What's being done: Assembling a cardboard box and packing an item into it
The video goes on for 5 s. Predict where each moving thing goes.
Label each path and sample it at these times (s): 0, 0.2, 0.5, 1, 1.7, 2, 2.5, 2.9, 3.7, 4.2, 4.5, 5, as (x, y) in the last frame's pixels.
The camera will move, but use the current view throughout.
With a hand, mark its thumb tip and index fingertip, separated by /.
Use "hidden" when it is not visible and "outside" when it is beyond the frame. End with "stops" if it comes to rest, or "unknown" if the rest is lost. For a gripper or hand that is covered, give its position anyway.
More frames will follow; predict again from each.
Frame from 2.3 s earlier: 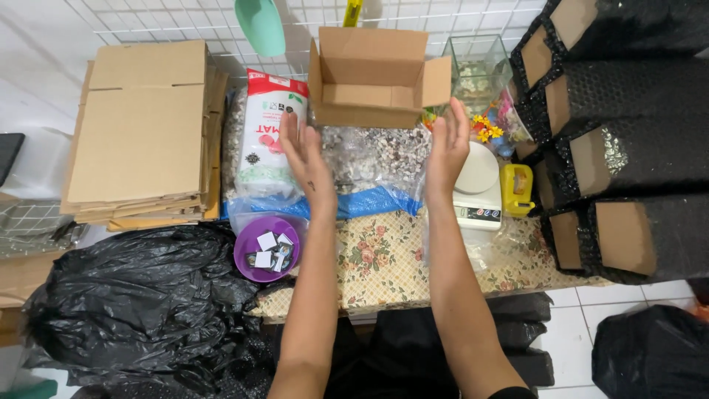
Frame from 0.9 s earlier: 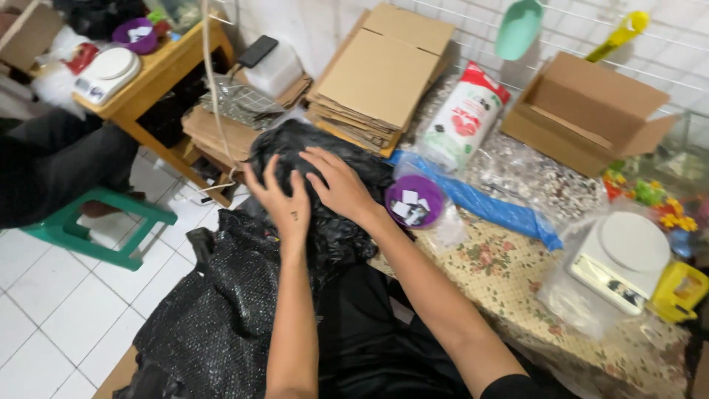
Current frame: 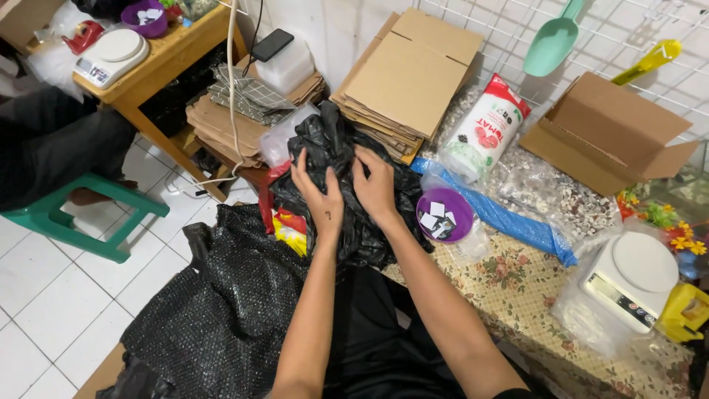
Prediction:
black plastic bag: (330, 155) (347, 151) (389, 113) (498, 116) (529, 171) (527, 185) (539, 211) (565, 216) (567, 213) (538, 208) (547, 217) (501, 162)
left hand: (328, 169)/(303, 149) (323, 175)/(291, 149) (323, 179)/(310, 147) (493, 176)/(511, 147) (510, 129)/(508, 117) (519, 138)/(522, 128) (572, 175)/(572, 163) (547, 203)/(563, 193) (566, 198)/(568, 176) (538, 164)/(542, 155) (534, 194)/(543, 183) (468, 134)/(474, 125)
right hand: (355, 158)/(344, 147) (373, 153)/(365, 136) (420, 129)/(417, 112) (521, 144)/(511, 142) (584, 173)/(587, 169) (602, 186)/(623, 163) (586, 194)/(618, 164) (638, 195)/(647, 179) (636, 204)/(638, 198) (564, 218)/(579, 196) (609, 201)/(617, 197) (580, 208)/(595, 190)

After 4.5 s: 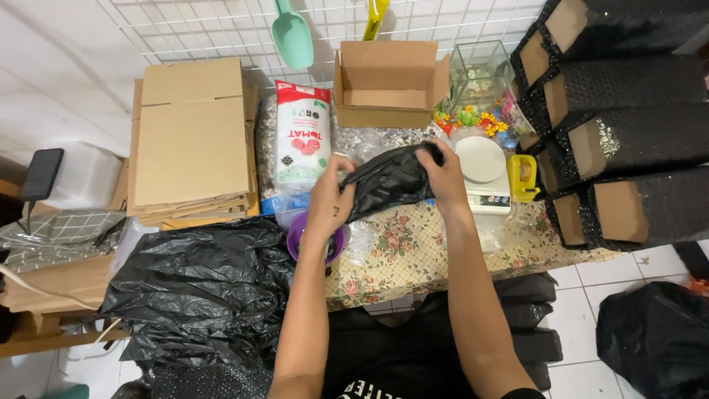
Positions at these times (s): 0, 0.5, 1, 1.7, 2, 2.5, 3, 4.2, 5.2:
black plastic bag: (388, 181) (320, 166) (304, 167) (350, 165) (386, 179) (383, 184) (394, 184) (387, 176) (390, 163)
small clear packet of pebbles: hidden (382, 162) (365, 167) (416, 149) (446, 140) (417, 159) (387, 160) (369, 172) (367, 175)
left hand: (356, 183)/(355, 171) (265, 174)/(262, 166) (266, 166)/(247, 144) (310, 157)/(296, 133) (347, 165)/(346, 145) (345, 175)/(357, 179) (370, 184)/(366, 154) (342, 174)/(348, 157) (350, 184)/(355, 149)
right hand: (411, 150)/(415, 142) (395, 170)/(397, 146) (366, 176)/(364, 154) (408, 147)/(418, 133) (422, 147)/(437, 128) (408, 168)/(417, 155) (374, 172)/(382, 158) (371, 179)/(364, 168) (365, 184)/(359, 173)

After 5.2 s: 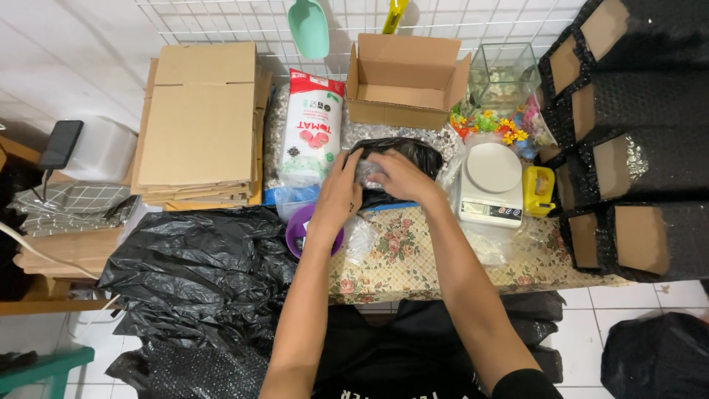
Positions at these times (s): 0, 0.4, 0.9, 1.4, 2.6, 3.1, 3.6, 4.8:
black plastic bag: (397, 164) (386, 165) (397, 176) (403, 168) (389, 155) (380, 153) (397, 149) (430, 149)
small clear packet of pebbles: (372, 174) (386, 175) (393, 173) hidden (363, 169) hidden hidden hidden
left hand: (354, 182)/(362, 146) (366, 178)/(363, 159) (396, 183)/(397, 176) (389, 180)/(388, 172) (339, 173)/(346, 151) (316, 141)/(314, 125) (376, 176)/(327, 118) (433, 185)/(425, 173)
right hand: (370, 183)/(364, 171) (397, 159)/(397, 151) (417, 174)/(417, 144) (446, 153)/(448, 121) (411, 172)/(407, 162) (411, 165)/(415, 138) (443, 141)/(446, 120) (438, 131)/(452, 111)

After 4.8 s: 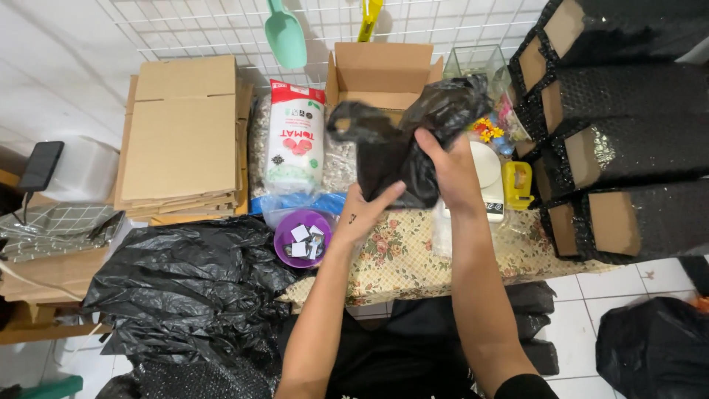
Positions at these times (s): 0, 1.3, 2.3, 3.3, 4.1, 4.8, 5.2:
black plastic bag: (408, 150) (352, 114) (387, 126) (363, 164) (381, 175) (412, 172) (396, 172)
left hand: (412, 184)/(405, 173) (336, 150)/(336, 144) (324, 140)/(305, 140) (362, 153)/(366, 153) (267, 147)/(283, 162) (405, 166)/(412, 138) (413, 184)/(388, 150)
right hand: (414, 132)/(427, 112) (398, 150)/(405, 124) (414, 153)/(420, 134) (382, 167)/(390, 148) (420, 155)/(420, 149) (425, 149)/(432, 142) (425, 163)/(398, 150)

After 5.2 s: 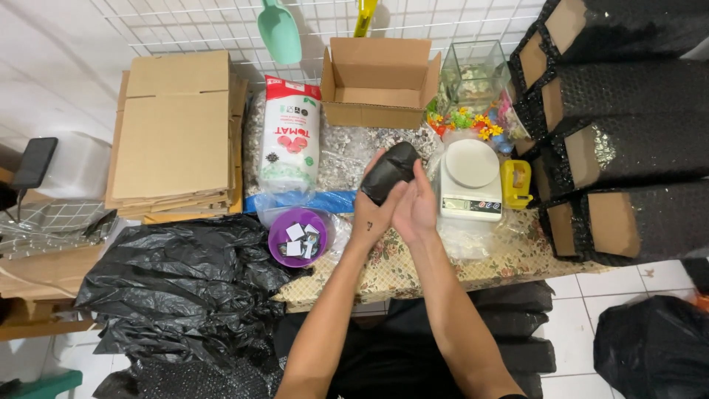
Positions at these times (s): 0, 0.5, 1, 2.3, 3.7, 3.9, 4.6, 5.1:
black plastic bag: (390, 172) (390, 183) (395, 177) (401, 168) (394, 168) (394, 166) (376, 174) (391, 173)
left hand: (407, 185)/(382, 149) (399, 177)/(388, 166) (396, 173)/(375, 155) (387, 172)/(379, 155) (376, 173)/(365, 158) (376, 173)/(363, 165) (374, 174)/(362, 159) (390, 183)/(378, 161)
right hand: (420, 162)/(393, 150) (401, 180)/(407, 141) (405, 168)/(406, 154) (407, 167)/(419, 154) (401, 172)/(406, 157) (401, 171)/(406, 157) (400, 190)/(389, 161) (388, 164)/(388, 164)

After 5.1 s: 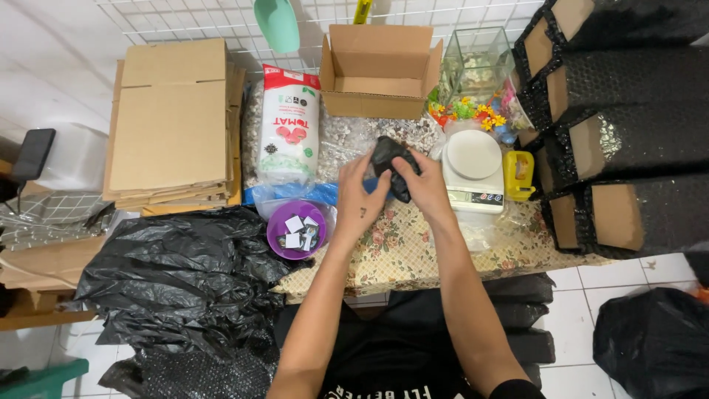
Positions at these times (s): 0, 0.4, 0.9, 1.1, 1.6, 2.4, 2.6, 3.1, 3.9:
open brown cardboard box: (378, 73) (378, 73) (384, 124) (374, 135) (375, 163) (364, 170) stops
black plastic bag: (392, 164) (432, 165) (467, 138) (402, 129) (381, 157) (363, 156) (376, 158) (377, 161) (373, 147)
left hand: (391, 175)/(378, 153) (362, 129)/(368, 114) (365, 163)/(373, 152) (364, 182)/(364, 177) (338, 150)/(347, 136) (378, 180)/(393, 165) (363, 169)/(373, 145) (375, 169)/(373, 143) (386, 148)/(367, 138)
right hand: (389, 155)/(389, 155) (437, 151)/(431, 157) (458, 131)/(465, 125) (399, 134)/(404, 115) (393, 160)/(390, 150) (377, 156)/(375, 141) (371, 158)/(374, 142) (370, 152)/(380, 139) (369, 139)/(380, 132)

